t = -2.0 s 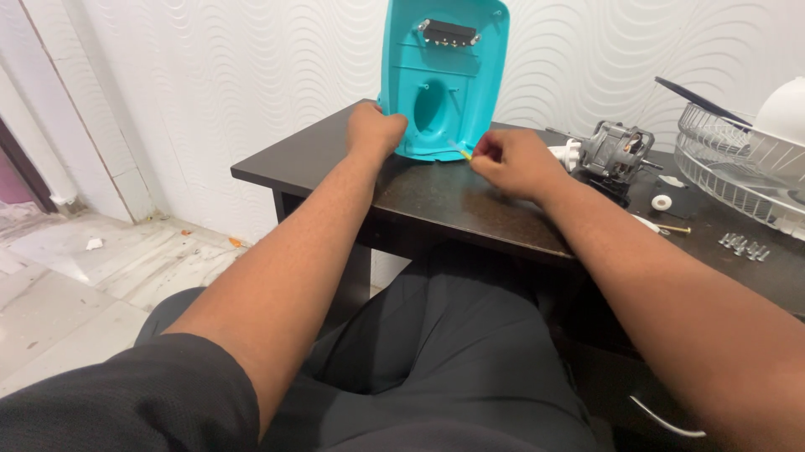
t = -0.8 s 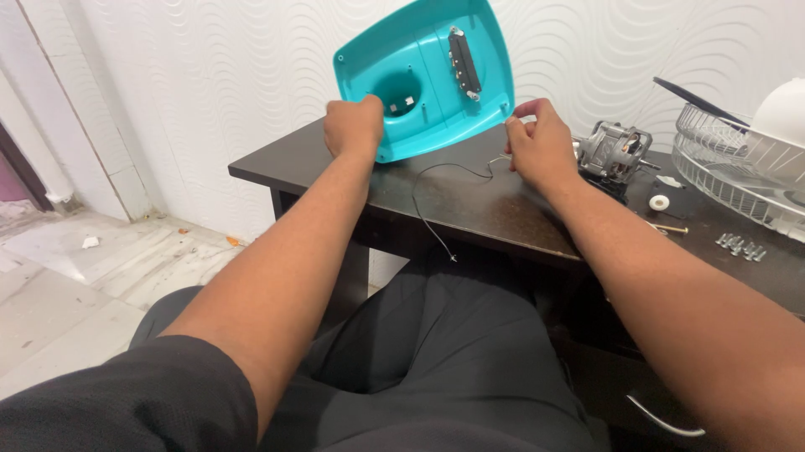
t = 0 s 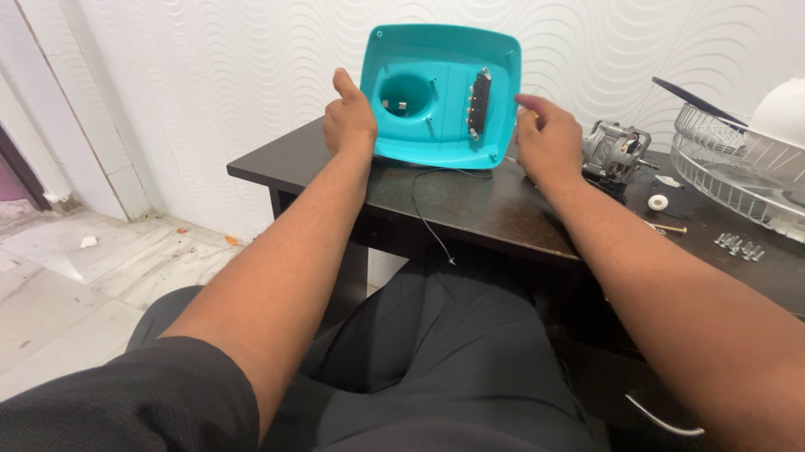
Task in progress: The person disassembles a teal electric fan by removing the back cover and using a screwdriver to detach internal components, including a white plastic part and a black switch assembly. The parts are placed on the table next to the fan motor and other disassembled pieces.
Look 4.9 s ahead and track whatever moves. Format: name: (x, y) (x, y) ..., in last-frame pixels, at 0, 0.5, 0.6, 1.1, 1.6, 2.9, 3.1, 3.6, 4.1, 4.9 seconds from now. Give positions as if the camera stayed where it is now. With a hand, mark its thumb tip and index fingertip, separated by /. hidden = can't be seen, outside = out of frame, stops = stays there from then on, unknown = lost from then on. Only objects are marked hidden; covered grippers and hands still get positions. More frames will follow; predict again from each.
teal plastic fan base: (440, 97) (438, 80) (432, 81) (416, 80) (412, 75) (427, 71) (433, 72) (432, 73) (433, 72) (443, 73)
yellow-handled screwdriver: hidden (520, 135) (509, 141) (496, 164) (460, 107) (443, 131) (443, 131) (449, 134) (443, 135) (465, 132)
left hand: (339, 70)/(359, 110) (335, 67)/(367, 74) (347, 58)/(374, 65) (398, 116)/(383, 110) (388, 107)/(372, 93) (388, 101)/(377, 66) (397, 112)/(391, 68) (402, 118)/(401, 76) (398, 118)/(401, 74) (421, 136)/(407, 73)
right hand: (525, 115)/(520, 101) (505, 134)/(504, 131) (496, 141)/(493, 138) (485, 147)/(473, 143) (454, 109)/(460, 102) (432, 134)/(436, 123) (442, 121)/(443, 132) (438, 133)/(438, 133) (446, 123)/(450, 141) (439, 120)/(448, 125)

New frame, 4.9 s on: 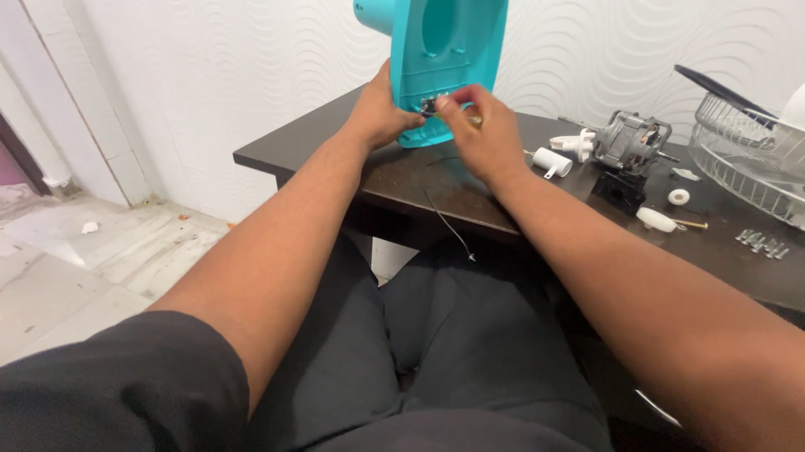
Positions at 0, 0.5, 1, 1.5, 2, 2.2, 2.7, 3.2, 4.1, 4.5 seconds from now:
teal plastic fan base: (447, 56) (441, 58) (441, 59) (439, 62) (438, 58) (441, 56) (436, 57) (437, 57) (465, 69) (468, 69)
yellow-handled screwdriver: (468, 118) (462, 118) (459, 116) (456, 117) (452, 119) (462, 115) (459, 110) (443, 133) (450, 155) (450, 155)
left hand: (424, 123)/(410, 57) (420, 120)/(407, 58) (419, 119)/(405, 58) (418, 118)/(405, 60) (417, 118)/(401, 55) (416, 118)/(402, 58) (415, 117)/(401, 55) (415, 116)/(400, 59) (439, 117)/(428, 75) (441, 123)/(427, 77)
right hand: (442, 106)/(451, 110) (437, 105)/(438, 107) (443, 109)/(444, 108) (438, 112)/(440, 109) (434, 122)/(435, 112) (439, 106)/(438, 111) (445, 108)/(456, 107) (450, 130)/(445, 124) (441, 114)/(450, 126) (444, 119)/(452, 122)

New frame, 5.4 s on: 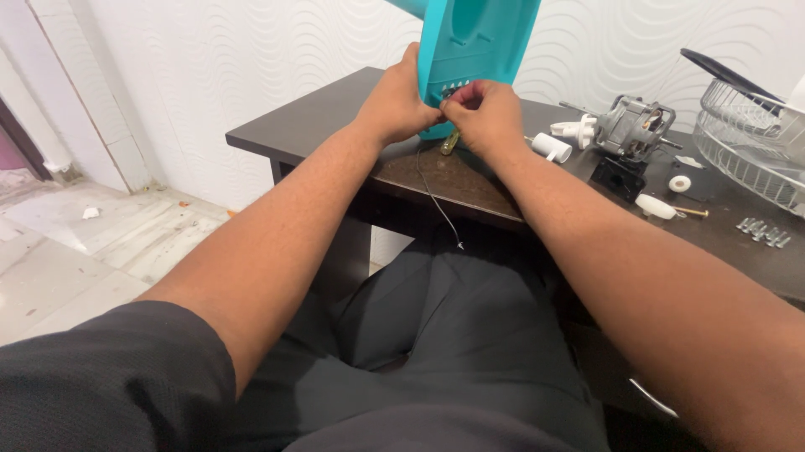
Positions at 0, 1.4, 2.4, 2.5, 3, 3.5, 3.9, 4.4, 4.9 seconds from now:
small silver screw: hidden hidden hidden (457, 96) (499, 90) hidden hidden hidden hidden
right hand: (446, 104)/(456, 107) (446, 102)/(456, 109) (449, 104)/(459, 110) (459, 96)/(470, 102) (508, 89)/(505, 95) (461, 121)/(466, 120) (464, 120)/(465, 121) (457, 132)/(463, 129) (467, 114)/(476, 119)

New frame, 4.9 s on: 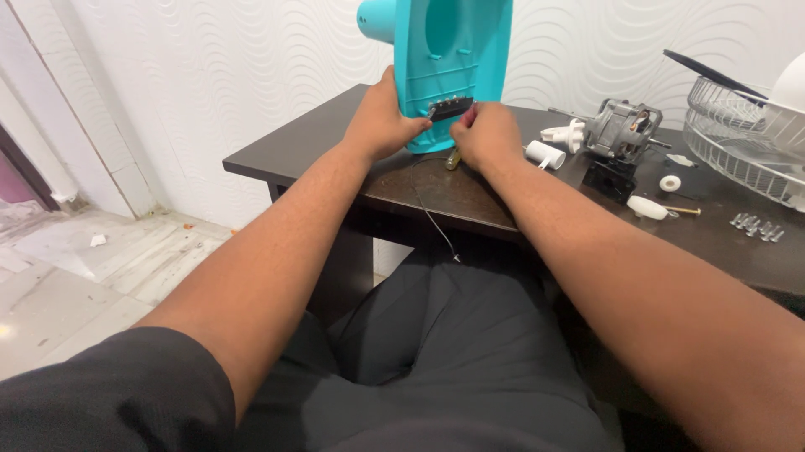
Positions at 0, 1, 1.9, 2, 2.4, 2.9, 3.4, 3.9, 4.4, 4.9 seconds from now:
teal plastic fan base: (452, 63) (437, 66) (433, 66) (433, 65) (433, 65) (430, 66) stops
yellow-handled screwdriver: (454, 158) (454, 158) (454, 158) (454, 158) (454, 158) (454, 158) (454, 158) (483, 115) stops
left hand: (427, 124)/(407, 75) (426, 125)/(412, 81) (423, 127)/(407, 81) (422, 128)/(406, 80) (422, 126)/(405, 80) (419, 127)/(403, 82) (416, 125)/(396, 79) (408, 122)/(389, 70) stops
right hand: (456, 127)/(466, 131) (789, 249)/(795, 242) (784, 255)/(789, 249) (784, 258)/(785, 251) (784, 256)/(784, 250) (727, 213)/(717, 211) (440, 146)/(472, 140) (495, 123)/(493, 134) stops

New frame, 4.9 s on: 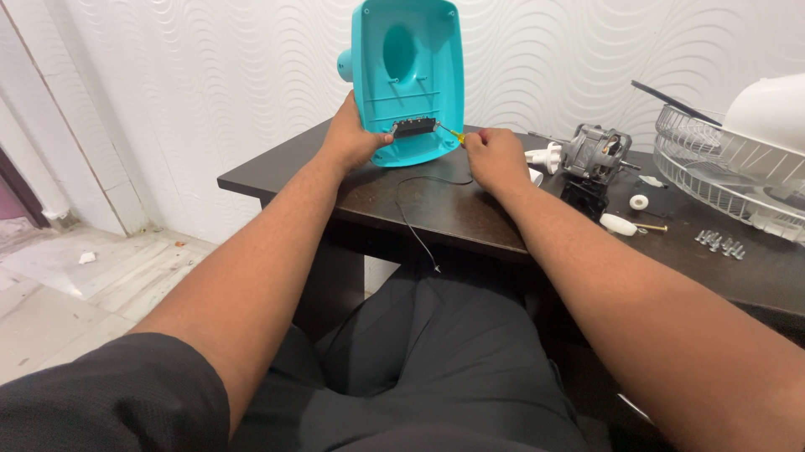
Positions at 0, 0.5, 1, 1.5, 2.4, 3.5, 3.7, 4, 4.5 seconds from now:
left hand: (391, 139)/(373, 90) (380, 147)/(379, 102) stops
right hand: (472, 135)/(470, 146) (469, 127)/(465, 145) (463, 131)/(469, 129) (462, 128)/(464, 125) (467, 129)/(464, 130) (461, 134)/(460, 129) (466, 121)/(467, 133) (460, 133)/(462, 127) (461, 128)/(464, 126)

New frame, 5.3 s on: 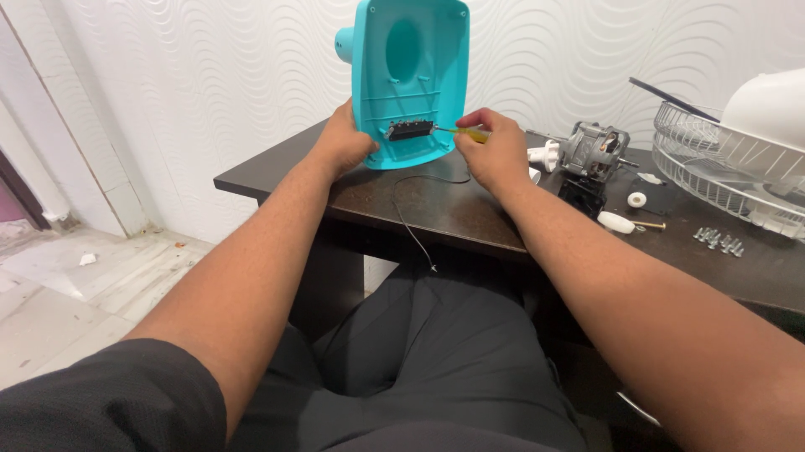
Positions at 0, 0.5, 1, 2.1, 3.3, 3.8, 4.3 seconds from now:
teal plastic fan base: (410, 83) (409, 83) (408, 83) (423, 85) (433, 85) stops
yellow-handled screwdriver: (463, 132) (462, 131) (467, 132) (434, 181) stops
left hand: (373, 147)/(375, 98) (373, 147)/(377, 97) (373, 146)/(375, 100) (384, 149)/(386, 103) (391, 150)/(389, 118) stops
right hand: (459, 134)/(460, 131) (459, 135)/(459, 128) (469, 121)/(467, 126) (461, 141)/(464, 140) stops

